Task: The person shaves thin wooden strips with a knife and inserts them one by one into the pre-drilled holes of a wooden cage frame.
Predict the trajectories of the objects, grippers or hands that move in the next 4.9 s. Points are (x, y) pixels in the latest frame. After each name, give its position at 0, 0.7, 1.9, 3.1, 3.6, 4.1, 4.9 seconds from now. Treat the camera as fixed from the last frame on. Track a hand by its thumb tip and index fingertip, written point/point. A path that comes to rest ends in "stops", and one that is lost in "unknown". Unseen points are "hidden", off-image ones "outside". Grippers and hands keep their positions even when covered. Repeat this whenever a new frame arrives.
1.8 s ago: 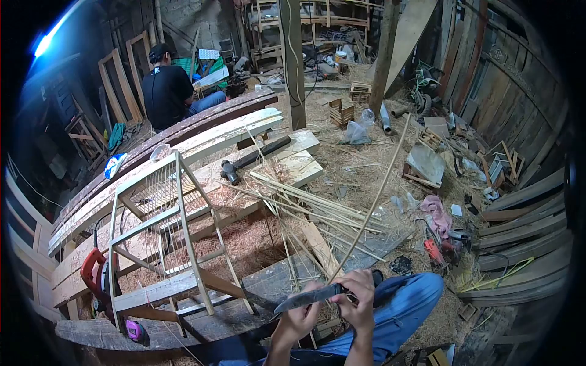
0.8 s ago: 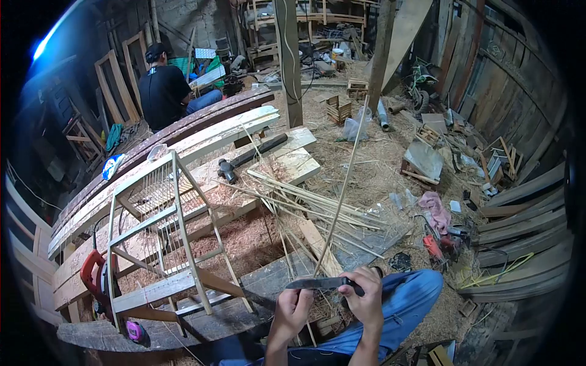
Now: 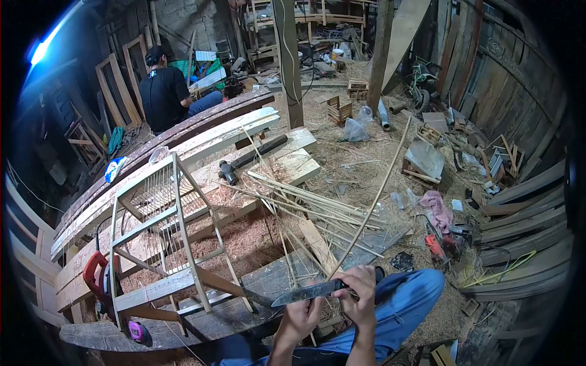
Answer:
black-handled knife: (316, 291) (336, 279) (303, 284) (312, 284) (386, 255) (347, 266) (341, 273)
thin wooden strip: (374, 207) (361, 207) (344, 201) (356, 202) (322, 192) (311, 187) (305, 191)
left hand: (320, 291)/(324, 283) (317, 284)/(323, 292) (309, 281)/(316, 278) (313, 286)/(320, 288) (297, 277)/(305, 287) stops
right hand: (326, 290)/(332, 277) (344, 280)/(355, 269) (317, 284)/(321, 274) (323, 284)/(330, 270) (392, 262)/(399, 255) (355, 272)/(365, 260) (351, 280)/(359, 267)

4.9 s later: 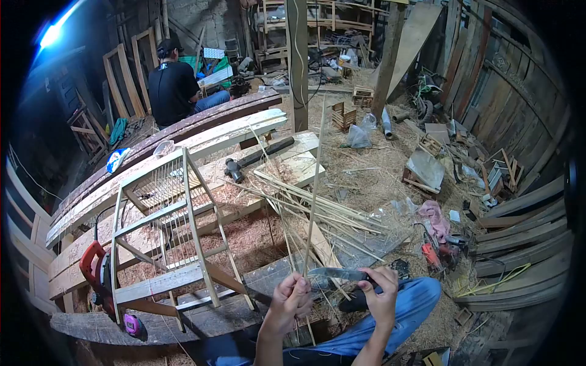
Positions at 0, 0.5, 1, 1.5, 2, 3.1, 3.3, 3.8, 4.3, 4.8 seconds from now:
black-handled knife: (344, 274) (347, 273) (347, 274) (335, 275) (321, 276) (320, 281) (318, 283) (381, 254) (351, 258) (347, 265)
thin wooden strip: (315, 192) (317, 193) (323, 195) (340, 201) (353, 199) (378, 215) (377, 217) (342, 210) (307, 203) (312, 208)
left hand: (303, 276)/(306, 288) (304, 275)/(309, 287) (307, 273)/(310, 284) (313, 277)/(317, 286) (323, 284)/(325, 288) (332, 284)/(334, 289) (333, 287)/(333, 292) (304, 282)/(304, 290) (303, 276)/(304, 274) (301, 275)/(301, 273)
right hand: (354, 281)/(362, 268) (356, 281)/(364, 268) (354, 281)/(362, 268) (345, 282)/(353, 268) (334, 281)/(343, 268) (336, 282)/(340, 270) (335, 283)/(340, 272) (386, 260)/(387, 258) (358, 265)/(365, 259) (356, 271)/(363, 263)

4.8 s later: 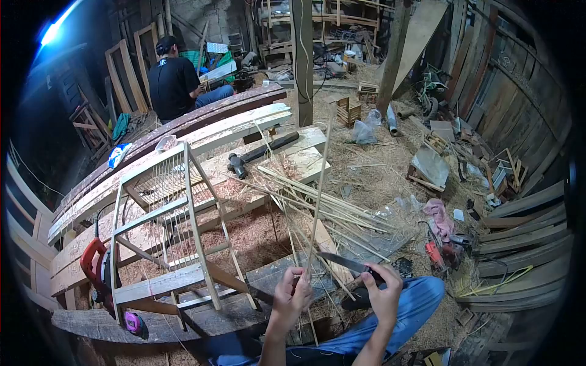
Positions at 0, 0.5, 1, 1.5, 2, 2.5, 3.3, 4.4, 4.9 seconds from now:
black-handled knife: (353, 265) (344, 273) (339, 275) (340, 262) (316, 268) (325, 271) (370, 253) (304, 271) (320, 271)
thin wooden strip: (318, 206) (311, 208) (347, 206) (374, 217) (333, 209) (354, 210) (379, 242) (314, 236) (337, 235)
left hand: (306, 275)/(306, 274) (301, 271)/(307, 276) (313, 276)/(316, 276) (321, 280)/(324, 277) (316, 276)/(321, 279) (326, 279)/(330, 284) (341, 293)/(338, 294) (303, 279)/(311, 279) (321, 277)/(322, 275)
right hand: (362, 272)/(369, 263) (356, 280)/(366, 268) (352, 281)/(363, 268) (350, 272)/(363, 260) (330, 277)/(341, 263) (347, 275)/(351, 265) (380, 263)/(386, 256) (320, 279)/(329, 266) (337, 275)/(343, 266)

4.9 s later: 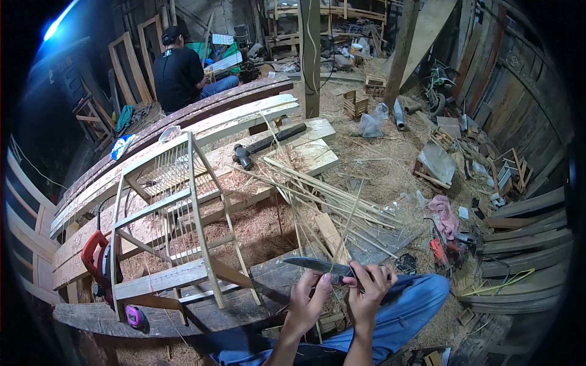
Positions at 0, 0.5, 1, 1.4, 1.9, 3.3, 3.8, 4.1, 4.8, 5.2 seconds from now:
black-handled knife: (327, 267) (331, 261) (406, 242) (392, 242) (364, 240) (368, 246) (334, 262) (358, 246) (371, 245) (380, 245)
thin wooden strip: (346, 231) (350, 227) (350, 240) (338, 234) (356, 242) (322, 249) (306, 245) (336, 265) (365, 228) (375, 234)
left hand: (328, 274)/(329, 272) (332, 271)/(334, 270) (331, 280)/(332, 278) (326, 276)/(326, 276) (330, 284)/(331, 279) (321, 275)/(321, 268) (311, 270)/(313, 267) (321, 272)/(323, 266) (344, 290)/(344, 282) (341, 289)/(343, 281)
right hand: (344, 272)/(351, 262) (345, 267)/(354, 258) (411, 256)/(415, 251) (374, 261)/(386, 249) (334, 272)/(337, 274) (342, 270)/(348, 269) (322, 297)/(329, 288) (335, 280)/(338, 277) (348, 273)/(348, 271) (354, 270)/(354, 268)

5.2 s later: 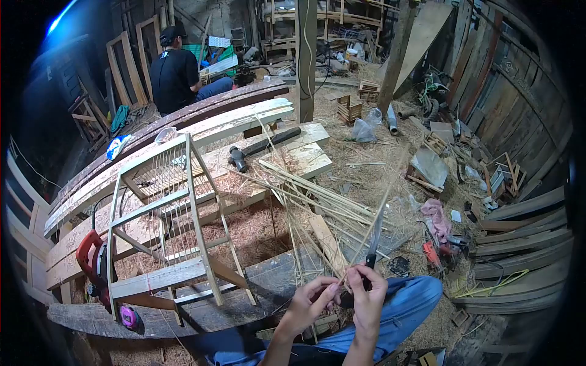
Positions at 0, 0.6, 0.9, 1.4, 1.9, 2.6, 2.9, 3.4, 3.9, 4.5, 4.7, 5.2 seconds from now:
black-handled knife: (374, 245) (375, 244) (366, 245) (360, 241) (361, 242) (358, 256) (310, 275) (301, 284) (308, 290) (406, 251) (369, 253) (349, 268)
thin wooden strip: (368, 234) (371, 229) (364, 221) (354, 219) (356, 216) (338, 212) (349, 209) (355, 210) (364, 214) (352, 201) (348, 197) (331, 199)
left hand: (336, 288)/(337, 280) (333, 286)/(342, 282) (330, 285)/(338, 280) (325, 280)/(332, 275) (326, 283)/(333, 276) (319, 277)/(324, 269) (317, 281)/(319, 272) (315, 284)/(314, 274) (320, 289)/(317, 284) (295, 290)/(294, 290) (321, 274)/(320, 277) (307, 269)/(305, 279)
right hand: (349, 269)/(349, 268) (354, 266)/(351, 263) (343, 268)/(343, 266) (335, 271)/(335, 269) (335, 272)/(335, 270) (352, 269)/(361, 255) (323, 285)/(328, 276) (319, 284)/(324, 278) (322, 286)/(330, 280) (408, 258)/(411, 262) (375, 259)/(382, 261) (356, 271)/(371, 270)

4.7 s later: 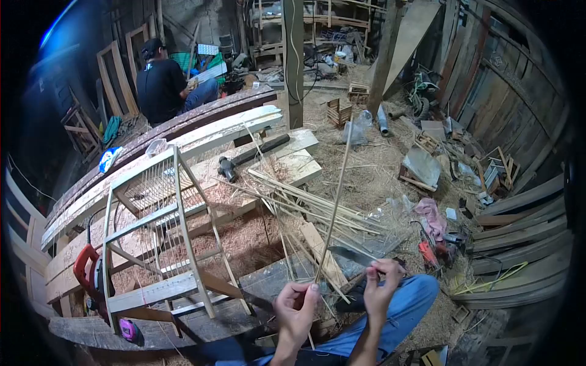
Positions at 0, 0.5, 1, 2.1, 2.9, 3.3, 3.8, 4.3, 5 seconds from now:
black-handled knife: (361, 259) (341, 275) (330, 279) (319, 282) (357, 262) (339, 266) (328, 273) (304, 292) (308, 298)
thin wooden strip: (336, 205) (319, 207) (357, 214) (365, 231) (319, 219) (320, 219) (334, 218) (349, 228) (373, 241)
left hand: (312, 283)/(312, 286) (298, 279)/(297, 288) (313, 287)/(308, 290) (323, 290)/(319, 287) (302, 283)/(311, 277) (303, 283)/(311, 276) (308, 286)/(314, 282) (309, 293)/(310, 287) (313, 299)/(315, 287)
right hand: (367, 265)/(374, 266) (348, 278)/(364, 276) (335, 284)/(353, 279) (329, 285)/(344, 281) (361, 269)/(371, 268) (339, 273)/(348, 269) (327, 280)/(333, 270) (307, 297)/(323, 284) (310, 299)/(331, 285)

